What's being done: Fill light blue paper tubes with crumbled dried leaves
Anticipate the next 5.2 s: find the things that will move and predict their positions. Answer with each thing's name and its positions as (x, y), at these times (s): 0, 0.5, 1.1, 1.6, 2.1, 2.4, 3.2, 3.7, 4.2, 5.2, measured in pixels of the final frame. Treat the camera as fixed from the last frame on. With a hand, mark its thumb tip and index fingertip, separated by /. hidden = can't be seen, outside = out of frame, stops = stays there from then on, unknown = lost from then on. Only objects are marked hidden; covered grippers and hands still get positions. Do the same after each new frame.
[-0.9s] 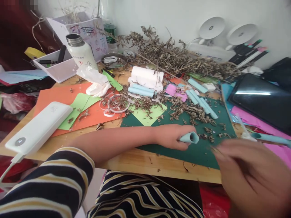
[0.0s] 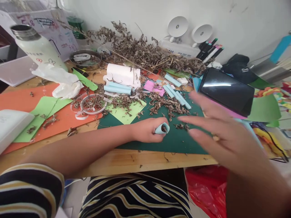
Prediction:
pinch of crumbled dried leaves: hidden hidden (154, 110) (156, 110) (172, 104) (172, 119) (163, 125) (163, 126) (162, 128) hidden
right hand: (183, 134)/(170, 125) (202, 108)/(202, 113) (155, 108)/(160, 108) (159, 108)/(161, 107) (173, 106)/(173, 104) (169, 121)/(171, 114) (169, 135)/(162, 130) (167, 128)/(162, 117) (168, 132)/(164, 134) (167, 130)/(165, 130)

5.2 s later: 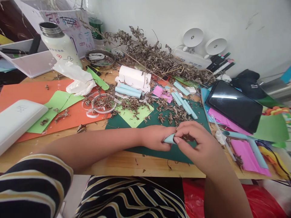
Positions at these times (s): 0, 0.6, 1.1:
right hand: (179, 138)/(178, 138) (191, 143)/(189, 138) (180, 137)/(181, 132)

